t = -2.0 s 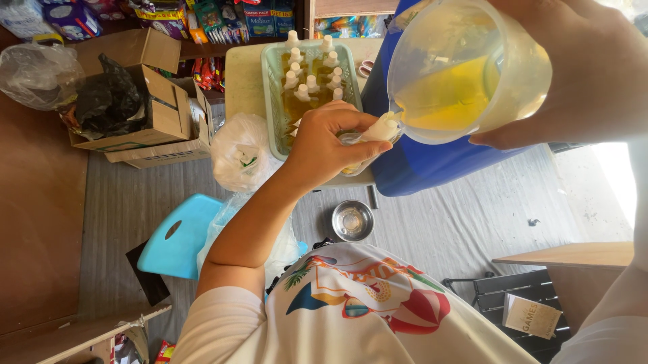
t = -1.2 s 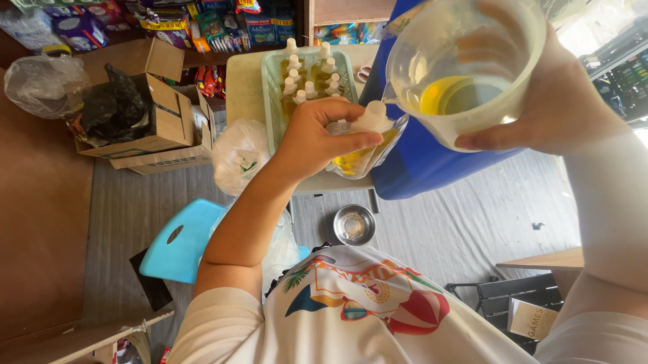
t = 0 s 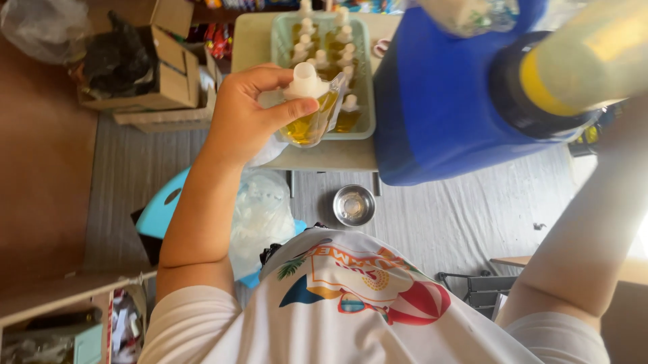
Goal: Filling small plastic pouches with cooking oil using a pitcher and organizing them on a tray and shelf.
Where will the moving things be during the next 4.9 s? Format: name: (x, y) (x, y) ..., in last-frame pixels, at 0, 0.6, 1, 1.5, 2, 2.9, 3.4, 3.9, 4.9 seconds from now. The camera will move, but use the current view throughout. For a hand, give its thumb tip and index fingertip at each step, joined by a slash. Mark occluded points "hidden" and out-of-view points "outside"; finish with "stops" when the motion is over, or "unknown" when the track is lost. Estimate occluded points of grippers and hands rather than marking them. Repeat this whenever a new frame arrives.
clear spouted oil pouch: (309, 109) (233, 152) (209, 159) (213, 155) (217, 156) (224, 156) (223, 154) (226, 153) (257, 150)
small plastic bag of white caps: (268, 150) (268, 150) (262, 125) (266, 127) (263, 128) (267, 126) (267, 124) (274, 126) (234, 129)
left hand: (311, 109)/(305, 87) (235, 158)/(222, 141) (212, 164)/(202, 150) (218, 161)/(209, 147) (223, 162)/(212, 147) (227, 164)/(218, 147) (225, 161)/(216, 145) (229, 160)/(221, 144) (257, 154)/(250, 136)
right hand: (594, 107)/outside (277, 157)/(270, 154) (272, 152)/(272, 150) (281, 149)/(279, 149) (277, 147)/(272, 145) (261, 165)/(268, 150) (265, 164)/(265, 151) (268, 157)/(264, 147) (273, 99)/(263, 84)

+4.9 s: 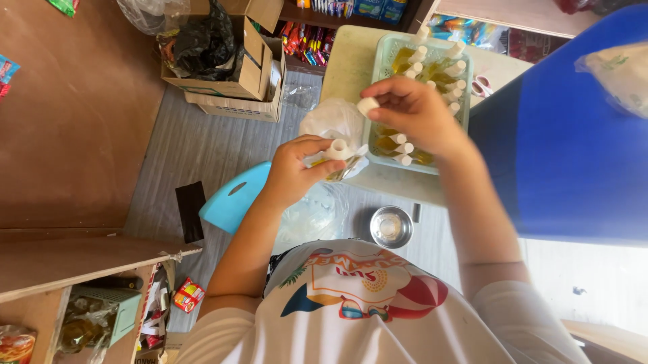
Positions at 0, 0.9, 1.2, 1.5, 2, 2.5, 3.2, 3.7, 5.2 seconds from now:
clear spouted oil pouch: (342, 162) (382, 178) (382, 181) (390, 197) (390, 176) (382, 203) (401, 166) (404, 176) (402, 193)
small white screw cap: (368, 105) (406, 154) (407, 152) (411, 156) (416, 161) (415, 149) (413, 132) (420, 138) (435, 168)
left hand: (342, 167)/(337, 147) (394, 175)/(395, 161) (394, 175)/(395, 162) (399, 192)/(402, 183) (404, 184)/(405, 170) (387, 201)/(392, 191) (408, 156)/(408, 137) (414, 164)/(417, 150) (418, 186)/(422, 174)
right hand: (372, 115)/(366, 97) (407, 175)/(387, 147) (408, 170)/(395, 147) (400, 178)/(422, 160) (401, 168)/(422, 165) (388, 201)/(408, 184) (382, 200)/(383, 180) (473, 161)/(464, 144) (442, 181)/(420, 163)

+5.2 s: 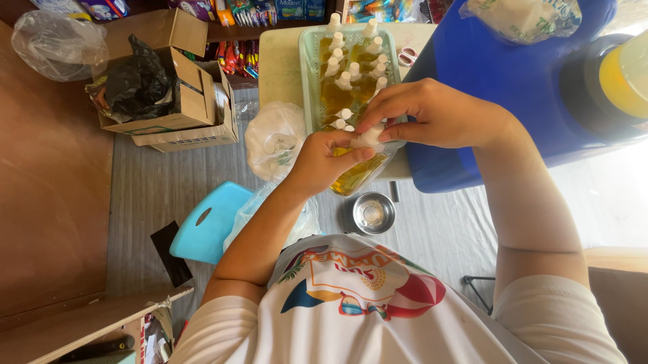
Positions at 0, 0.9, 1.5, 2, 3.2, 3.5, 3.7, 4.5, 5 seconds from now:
clear spouted oil pouch: (358, 167) (358, 165) (359, 163) (358, 131) (373, 184) (403, 144) (393, 136) (378, 133) (382, 128)
small white screw cap: (374, 131) (372, 130) (374, 130) (363, 104) (383, 168) (415, 129) (404, 116) (390, 115) (392, 109)
left hand: (369, 155)/(372, 144) (369, 153)/(371, 143) (369, 153)/(372, 142) (361, 129)/(360, 104) (375, 197)/(379, 175) (357, 166)/(351, 116) (351, 150)/(354, 110) (342, 128)/(322, 71) (345, 144)/(312, 87)
right hand: (383, 142)/(359, 131) (378, 138)/(362, 121) (376, 138)/(365, 119) (357, 166)/(353, 140) (382, 191)/(383, 184) (414, 149)/(417, 143) (404, 137)/(408, 132) (383, 134)/(393, 120) (385, 140)/(404, 112)

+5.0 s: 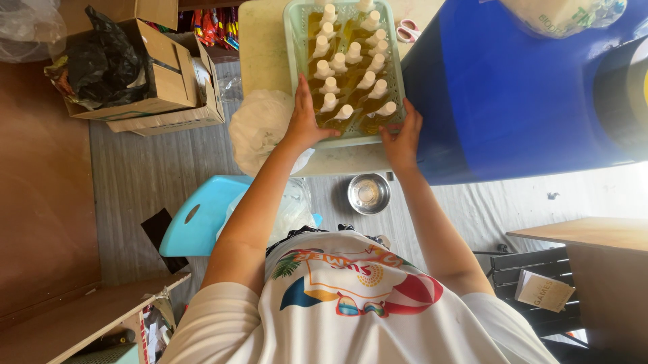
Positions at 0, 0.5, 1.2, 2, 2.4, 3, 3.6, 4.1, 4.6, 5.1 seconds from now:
pale green perforated tray: (345, 72) (346, 72) (349, 69) (348, 72) (349, 73) (348, 74) (349, 73) (345, 112) stops
small plastic bag of white caps: (262, 130) (262, 130) (262, 130) (262, 130) (262, 130) (278, 132) (262, 98) (256, 66) (297, 36) (293, 33)
left hand: (340, 135)/(300, 74) (339, 133)/(293, 82) (346, 133)/(303, 80) (334, 121)/(318, 71) (296, 125)/(263, 82) (261, 125)/(260, 124) (239, 85)/(238, 81) (245, 41)/(243, 38) (292, 25)/(292, 22) (291, 15)/outside
right hand: (383, 129)/(405, 99) (375, 141)/(405, 110) (372, 146)/(393, 121) (360, 127)/(367, 131) (362, 127)/(368, 136) (359, 136)/(360, 136) (361, 137)/(358, 137) (364, 178)/(364, 178) (363, 183)/(359, 184) (363, 181)/(358, 184)

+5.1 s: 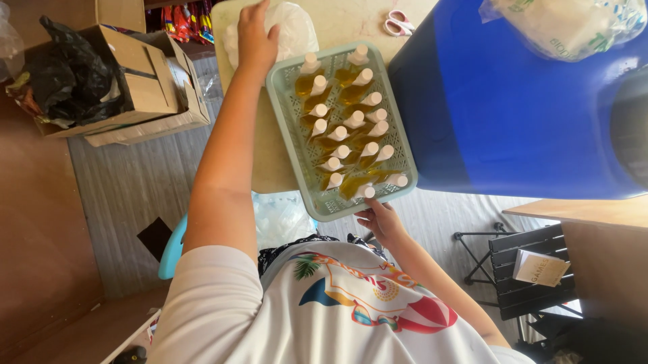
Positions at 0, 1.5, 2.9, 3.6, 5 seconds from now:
pale green perforated tray: (342, 131) (346, 141) (345, 184) (277, 303) outside
small plastic bag of white caps: (275, 34) (257, 36) (257, 36) (257, 36) hidden
left hand: (276, 26)/outside (299, 160)/(286, 135) (308, 218)/(295, 198) (276, 345)/(253, 338) outside
right hand: (369, 197)/(363, 199) (394, 194)/(409, 182) (398, 190)/(395, 174) (331, 268)/(322, 251) outside

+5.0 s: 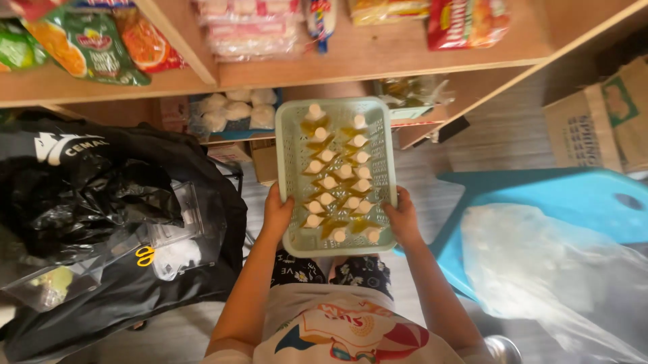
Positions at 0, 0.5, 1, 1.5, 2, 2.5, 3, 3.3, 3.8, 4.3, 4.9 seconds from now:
pale green perforated tray: (336, 176) (295, 123) (287, 92) (282, 79) (284, 73) (289, 71) (284, 69) (285, 70) (278, 79) (281, 83) (293, 80)
left hand: (291, 196)/(286, 178) (253, 136)/(254, 120) (257, 133)/(241, 113) (282, 120)/(250, 96) (284, 112)/(241, 82) (287, 103)/(246, 71) (287, 100)/(244, 68) (287, 103)/(244, 67) (268, 109)/(237, 89) (256, 121)/(248, 111) (240, 116)/(237, 113)
right hand: (384, 204)/(389, 189) (335, 148)/(339, 133) (333, 114)/(340, 105) (296, 129)/(310, 107) (290, 126)/(308, 102) (296, 125)/(311, 115) (300, 123)/(308, 109) (302, 125)/(307, 107) (301, 133)/(302, 108) (306, 127)/(302, 117) (296, 126)/(302, 118)

